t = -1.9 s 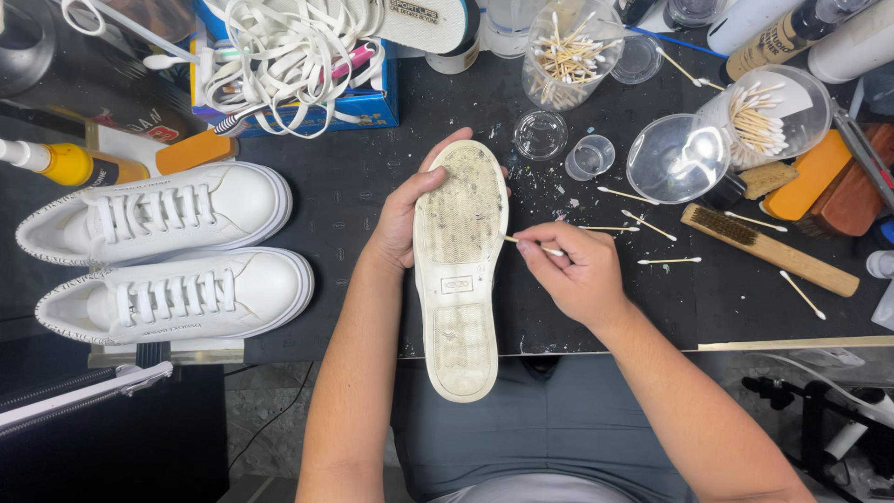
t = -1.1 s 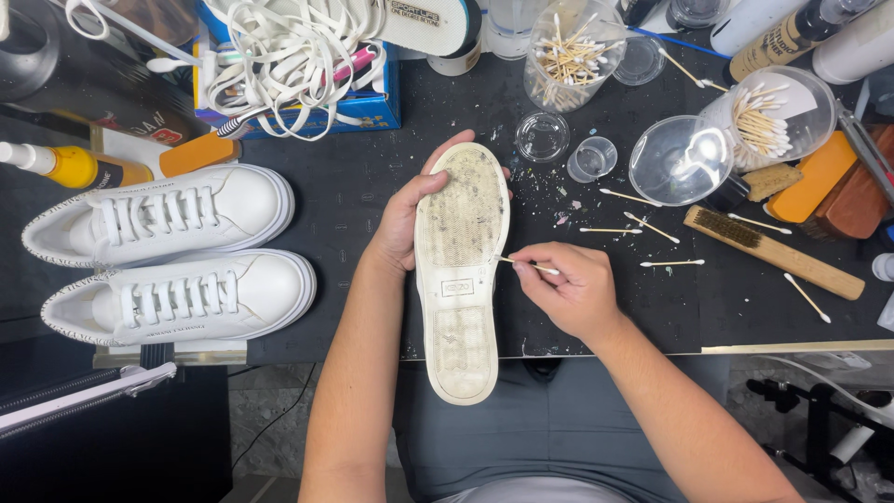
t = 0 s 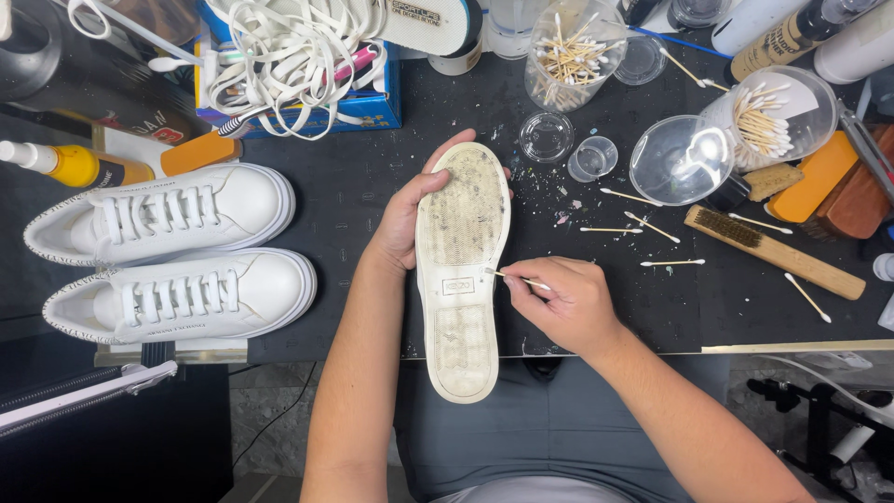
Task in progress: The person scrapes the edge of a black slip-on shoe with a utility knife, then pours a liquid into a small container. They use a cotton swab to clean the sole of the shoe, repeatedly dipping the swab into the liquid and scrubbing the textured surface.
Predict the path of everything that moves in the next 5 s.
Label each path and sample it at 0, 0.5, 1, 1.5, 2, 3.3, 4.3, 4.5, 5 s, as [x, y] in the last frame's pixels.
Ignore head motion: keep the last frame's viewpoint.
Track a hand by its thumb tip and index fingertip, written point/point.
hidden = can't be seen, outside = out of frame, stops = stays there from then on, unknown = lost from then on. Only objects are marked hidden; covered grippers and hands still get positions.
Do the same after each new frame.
wooden cotton swab: [522, 279] [521, 278] [526, 269] [529, 267] [532, 260] [727, 363] [692, 238] [695, 245] [652, 150]
wooden cotton swab: [673, 263] [673, 263] [673, 263] [673, 263] [685, 324] [695, 344] [664, 217] stops
right hand: [511, 274]/[511, 264] [514, 272]/[512, 260] [519, 268]/[514, 259] [518, 270]/[514, 259] [521, 264]/[516, 254] [690, 364]/[739, 371] [663, 227]/[684, 240] [677, 244]/[672, 252] [631, 161]/[657, 107]

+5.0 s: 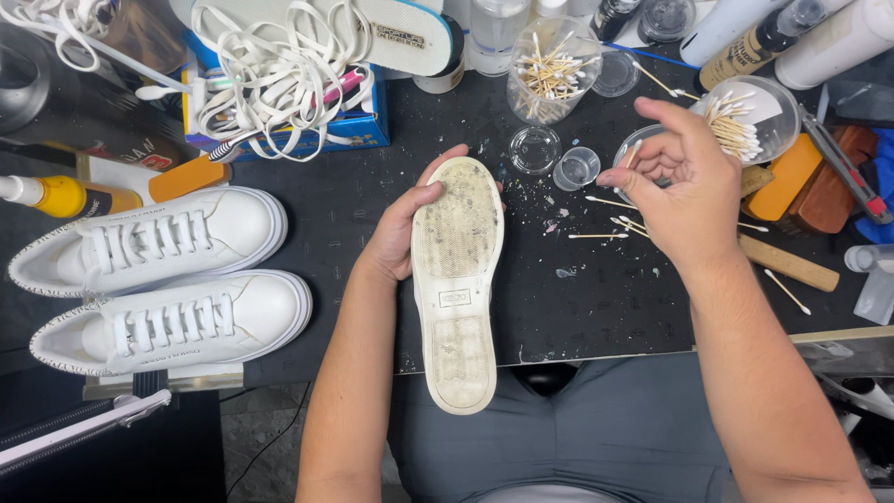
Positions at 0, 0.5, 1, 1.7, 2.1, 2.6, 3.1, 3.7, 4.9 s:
slip-on shoe with dirty white sole: [457, 284] [457, 286] [457, 293] [449, 316] stops
wooden cotton swab: [630, 158] [591, 158] [596, 168] [554, 242] [557, 228] [558, 243] [554, 228] [555, 233] [597, 164]
left hand: [439, 186]/[469, 146] [434, 179]/[468, 148] [444, 203]/[484, 156] [471, 222]/[522, 198] [475, 227]/[523, 198] stops
right hand: [611, 170]/[632, 118] [588, 159]/[613, 153] [579, 172]/[604, 161] [561, 244]/[555, 236] [552, 234]/[549, 229] [546, 245]/[547, 241] [548, 234]/[546, 233] [549, 235]/[546, 235] [595, 169]/[598, 168]

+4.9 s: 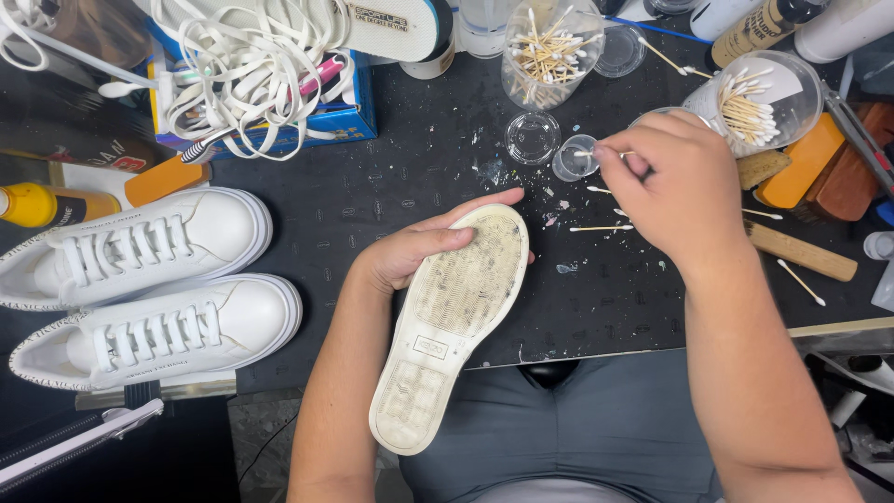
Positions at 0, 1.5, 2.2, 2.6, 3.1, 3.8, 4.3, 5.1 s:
slip-on shoe with dirty white sole: [446, 326] [445, 324] [446, 322] [445, 322] [447, 323] [446, 325] [445, 322] [483, 326]
wooden cotton swab: [603, 154] [548, 240] [546, 231] [550, 223] [551, 235] [536, 309] [548, 299] [630, 239]
left hand: [472, 232]/[520, 195] [469, 235]/[515, 193] [469, 236]/[513, 194] [469, 235]/[517, 195] [470, 235]/[516, 194] [469, 233]/[516, 196] [460, 218]/[510, 193] [467, 405]/[428, 300]
right hand: [601, 159]/[604, 158] [547, 232]/[537, 232] [547, 236]/[541, 234] [551, 227]/[545, 221] [551, 234]/[544, 232] [523, 307]/[525, 300] [562, 301]/[548, 311] [590, 258]/[614, 267]

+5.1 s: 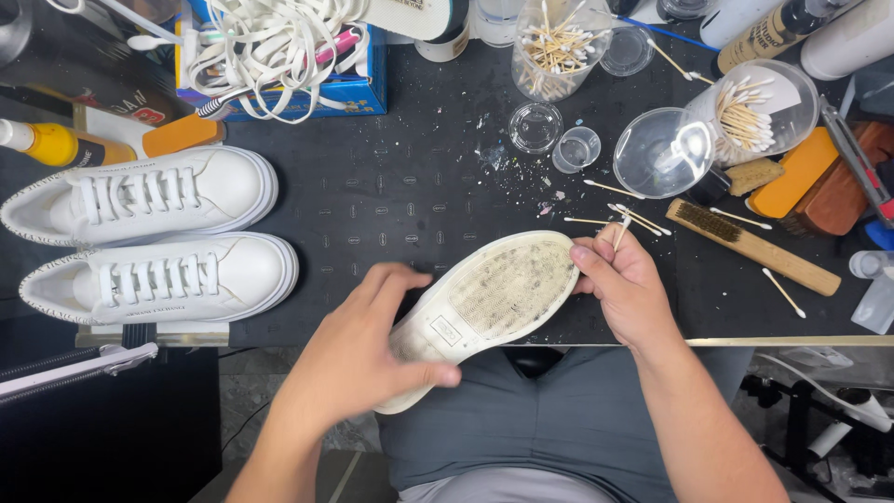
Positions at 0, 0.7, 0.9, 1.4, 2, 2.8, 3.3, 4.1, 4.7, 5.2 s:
slip-on shoe with dirty white sole: [472, 310] [441, 228] [439, 219] [428, 232] [438, 227] stops
wooden cotton swab: [620, 233] [593, 297] [578, 292] [622, 122] hidden hidden hidden hidden hidden hidden
wooden cotton swab: [636, 221] [636, 221] [636, 221] [636, 221] [637, 220] [628, 224] [607, 95] hidden hidden hidden
wooden cotton swab: [615, 190] [615, 190] [615, 190] [615, 190] [615, 190] [615, 190] [615, 190] [601, 190] [596, 144] [595, 138]
left hand: [451, 383]/[420, 282] [310, 189]/[352, 138] [351, 207]/[401, 139] [351, 204]/[404, 148] [366, 199]/[419, 149] [368, 196]/[418, 148] [366, 200]/[420, 152] [379, 196]/[430, 150] stops
right hand: [581, 250]/[604, 260] [550, 324]/[579, 320] [535, 318]/[564, 316] [622, 134]/[628, 134] [663, 236]/[663, 218] [652, 245]/[657, 240] [628, 121]/[647, 120] [603, 197]/[609, 195] [605, 151]/[607, 141] [582, 146]/[580, 148]

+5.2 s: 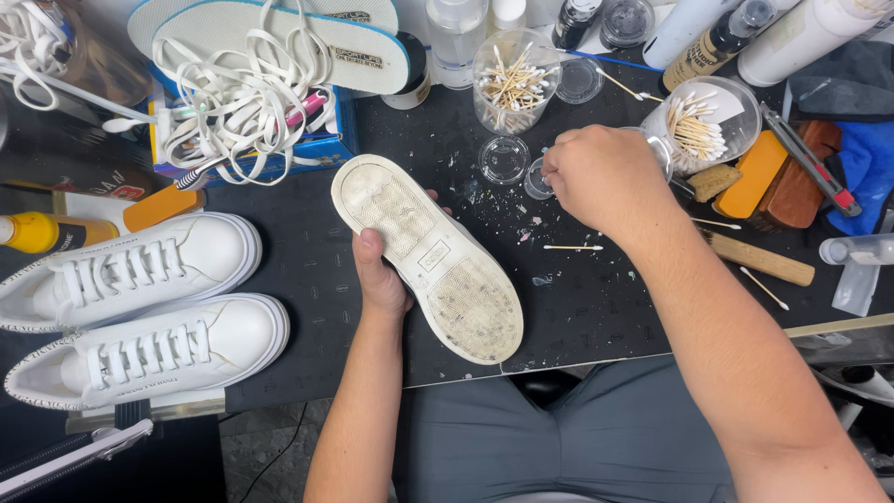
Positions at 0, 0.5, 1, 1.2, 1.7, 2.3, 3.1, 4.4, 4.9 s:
wooden cotton swab: [566, 167] [565, 161] [573, 168] [571, 170] [568, 166] [575, 177] [511, 257] [504, 251] [504, 258]
left hand: [366, 235]/[411, 186] [365, 235]/[410, 187] [368, 233]/[414, 187] [370, 235]/[413, 188] [367, 234]/[412, 188] [368, 234]/[416, 191] [380, 229]/[407, 186] [394, 214]/[399, 143] [439, 218]/[408, 152]
right hand: [556, 173]/[554, 175] [568, 172]/[567, 159] [583, 166]/[555, 126] [570, 172]/[553, 145] [563, 172]/[572, 160] [593, 183]/[587, 168] [518, 256]/[510, 252] [502, 258]/[500, 249] [502, 265]/[498, 257]

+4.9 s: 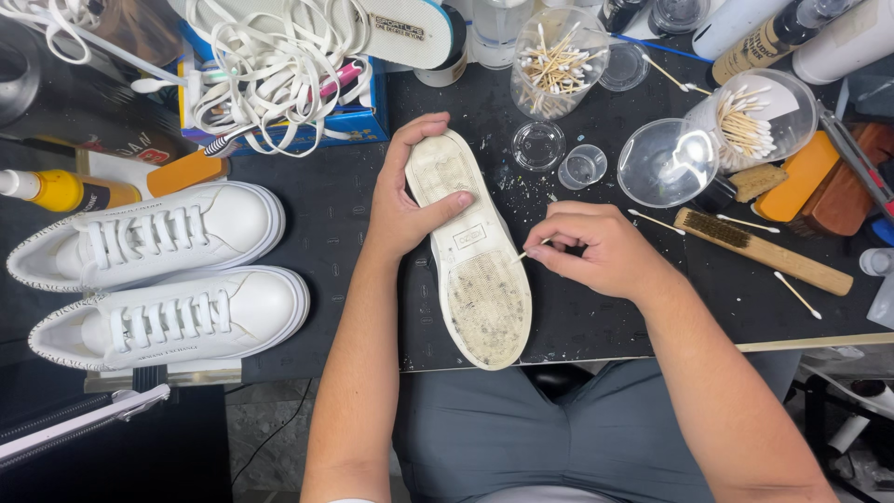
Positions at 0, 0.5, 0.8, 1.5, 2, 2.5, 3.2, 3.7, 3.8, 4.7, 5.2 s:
wooden cotton swab: [536, 246] [530, 228] [535, 238] [544, 237] [558, 242] [550, 239] [540, 236] [555, 254] [553, 268] [556, 252] [560, 272]
left hand: [472, 201]/[446, 130] [476, 206]/[469, 190] [471, 204]/[466, 189] [472, 205]/[461, 185] [472, 203]/[461, 183] [473, 205]/[464, 187] [465, 191]/[462, 180] [475, 204]/[478, 189] [473, 216]/[489, 200] [472, 218]/[475, 208] [477, 222]/[470, 208]
right hand: [534, 253]/[531, 245] [532, 240]/[529, 230] [532, 247]/[530, 239] [539, 248]/[539, 242] [556, 243]/[560, 236] [592, 166]/[596, 164] [539, 238]/[536, 235] [549, 257]/[544, 253] [548, 268]/[543, 264] [553, 260]/[549, 254] [552, 269]/[545, 265]

